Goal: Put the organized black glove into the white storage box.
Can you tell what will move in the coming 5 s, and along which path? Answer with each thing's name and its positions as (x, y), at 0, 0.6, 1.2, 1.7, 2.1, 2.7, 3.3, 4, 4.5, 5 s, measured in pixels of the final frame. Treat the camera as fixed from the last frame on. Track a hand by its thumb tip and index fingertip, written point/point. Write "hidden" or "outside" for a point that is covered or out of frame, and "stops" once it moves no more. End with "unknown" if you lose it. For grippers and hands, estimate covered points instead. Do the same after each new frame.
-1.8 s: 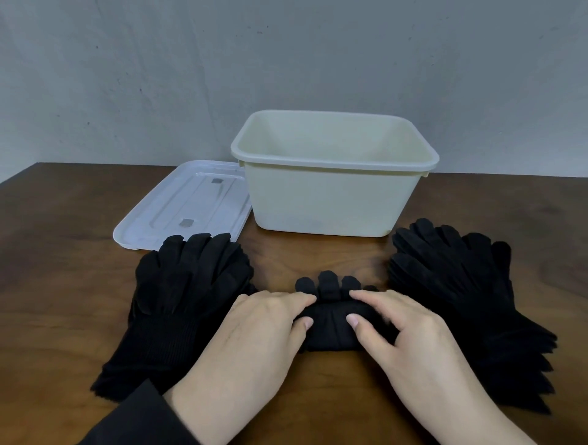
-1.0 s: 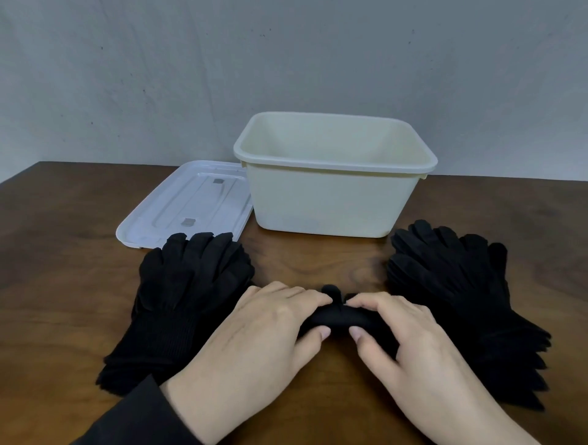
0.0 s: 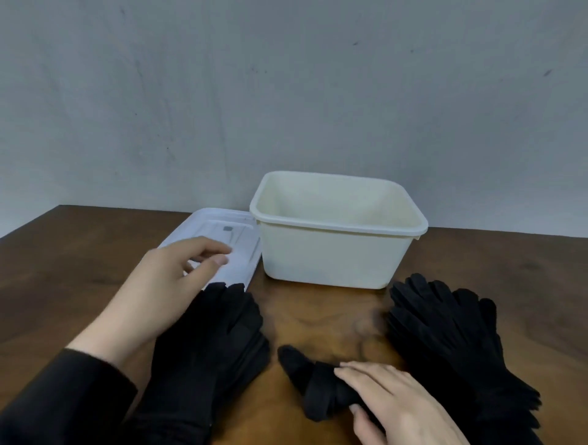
rolled pair of black gloves: (327, 387) (331, 177) (289, 222) (277, 212) (277, 212) hidden hidden hidden hidden hidden
black knit glove: (455, 341) (455, 341) (455, 341) (455, 341) (455, 341) (458, 343) (421, 337) (339, 357) (341, 367) (341, 367)
black knit glove: (198, 353) (198, 353) (198, 353) (198, 353) (198, 353) (198, 353) (198, 353) (194, 366) (331, 351) (358, 261)
left hand: (223, 258)/(235, 258) (204, 263)/(211, 277) (205, 266)/(212, 276) (206, 263)/(214, 267) (237, 317)/(210, 327) (233, 317)/(210, 338) (234, 386)/(195, 374) (222, 354)/(213, 358) (325, 318)/(350, 330) (273, 285)/(280, 295)
right hand: (356, 438)/(328, 396) (354, 179)/(346, 176) (309, 226)/(305, 221) (328, 162)/(330, 178) (487, 393)/(459, 368) (490, 396)/(475, 404) (426, 296)/(419, 324) (321, 412)/(326, 422) (350, 330)/(338, 339) (374, 224)/(366, 225)

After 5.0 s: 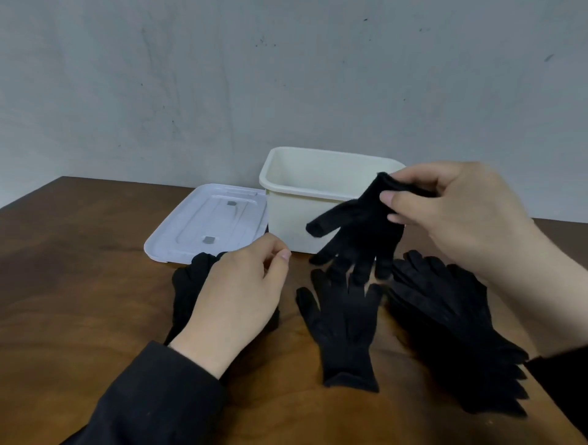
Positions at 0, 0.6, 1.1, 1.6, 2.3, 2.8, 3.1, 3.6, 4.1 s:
black knit glove: (367, 225) (344, 316) (342, 323) (337, 321) (341, 324) (342, 323) (341, 324) (344, 327) (333, 326)
left hand: (287, 247)/(293, 257) (330, 351)/(344, 304) (330, 349)/(351, 309) (339, 376)/(353, 323) (340, 325)/(321, 336) (324, 340)/(337, 330) (345, 364)/(331, 337) (352, 330)/(352, 310) (320, 320)/(332, 286)
right hand: (385, 189)/(379, 189) (344, 371)/(335, 357) (369, 358)/(346, 348) (355, 385)/(340, 347) (362, 343)/(361, 322) (371, 351)/(353, 337) (362, 359)/(349, 328) (366, 344)/(357, 315) (364, 330)/(357, 310)

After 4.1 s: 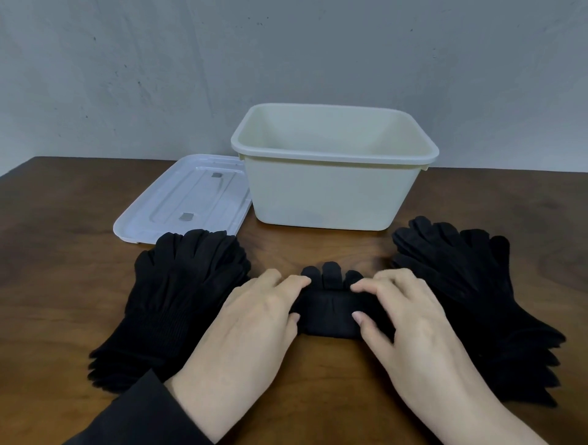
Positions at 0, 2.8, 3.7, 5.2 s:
black knit glove: (469, 287) (469, 287) (470, 291) (323, 312)
left hand: (306, 304)/(320, 264) (316, 236)/(325, 264) (356, 277)/(345, 309) (314, 322)/(306, 300)
right hand: (357, 314)/(349, 291) (341, 163)/(347, 174) (520, 333)/(496, 333) (328, 369)/(312, 340)

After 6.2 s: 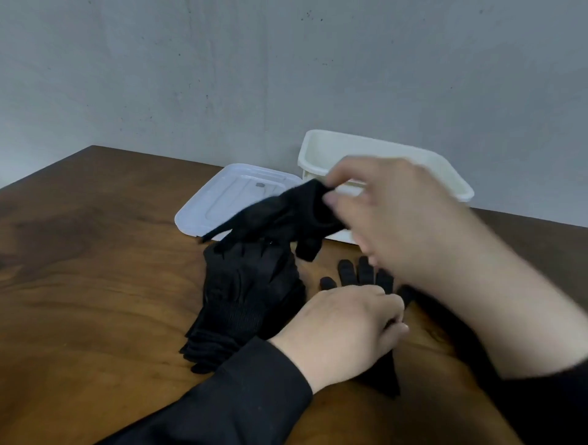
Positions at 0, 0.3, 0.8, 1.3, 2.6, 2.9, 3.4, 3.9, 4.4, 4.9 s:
black knit glove: (367, 307) (367, 307) (367, 307) (367, 307) (367, 307) (367, 307) (383, 308) (385, 304) (380, 306) (374, 302)
black knit glove: (285, 216) (391, 210) (367, 259) (394, 246) (369, 319) (362, 319) (366, 309) (369, 306) (365, 308) (361, 303)
left hand: (409, 319)/(391, 325) (422, 299)/(376, 329) (366, 230)/(367, 243) (332, 220)/(350, 214) (358, 321)/(381, 302) (357, 346)/(382, 319) (394, 375)/(395, 317) (382, 302)/(362, 314) (354, 325)/(365, 305) (368, 334)/(354, 317)
right hand: (323, 194)/(313, 196) (453, 154)/(447, 160) (418, 189)/(427, 208) (426, 196)/(428, 217) (408, 344)/(383, 338) (402, 376)/(373, 341) (390, 345)/(372, 340) (391, 320)/(418, 354) (381, 321)/(383, 312) (383, 332)/(370, 311)

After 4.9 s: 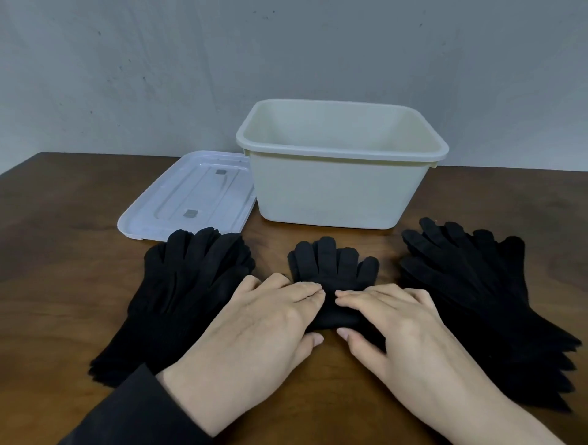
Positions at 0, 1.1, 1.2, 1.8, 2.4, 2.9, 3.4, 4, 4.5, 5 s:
black knit glove: (331, 295) (338, 301) (337, 301) (337, 306) (350, 307) (369, 98) hidden hidden hidden hidden
black knit glove: (331, 292) (338, 300) (337, 299) (337, 306) (349, 306) (366, 93) hidden hidden hidden hidden
black knit glove: (483, 287) (483, 287) (483, 287) (483, 287) (483, 287) (483, 287) (483, 287) (483, 287) (483, 287) (480, 271)
left hand: (323, 334)/(318, 311) (318, 322)/(332, 305) (332, 347)/(331, 313) (331, 302)/(333, 282) (357, 311)/(358, 257) (268, 240)/(287, 270) (274, 242)/(290, 273) (277, 241)/(294, 270) (292, 244)/(309, 279) (304, 253)/(311, 296)
right hand: (341, 329)/(332, 303) (362, 328)/(341, 307) (349, 338)/(339, 306) (359, 307)/(347, 293) (374, 327)/(355, 299) (394, 94)/(390, 85) (370, 161)/(367, 169) (348, 135)/(360, 151) (494, 335)/(460, 305) (553, 263)/(529, 259)

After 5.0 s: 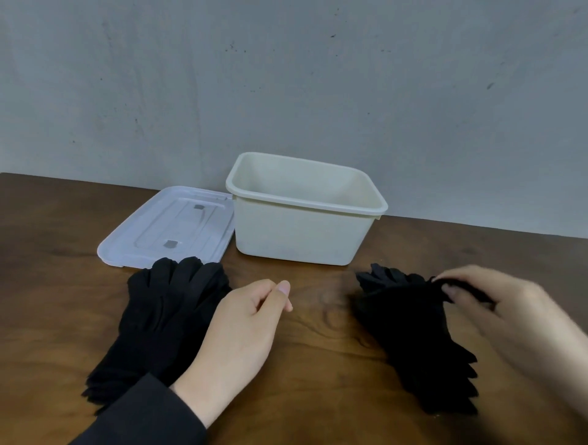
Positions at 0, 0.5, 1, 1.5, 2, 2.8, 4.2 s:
black knit glove: (412, 301) (340, 257) (305, 317) (309, 327) stops
black knit glove: (158, 321) (158, 321) (158, 321) (158, 321) (171, 327) (321, 277) (307, 323)
left hand: (283, 281)/(287, 316) (319, 316)/(279, 339) (170, 378)/(175, 332) (183, 344)/(175, 329) (185, 351)/(169, 344) (270, 243)/(290, 262) (291, 337)/(303, 293)
right hand: (449, 291)/(433, 288) (376, 224)/(368, 228) (300, 357)/(293, 359) (296, 367)/(291, 370) (303, 365)/(294, 368) (351, 271)/(344, 284) (321, 375)/(306, 374)

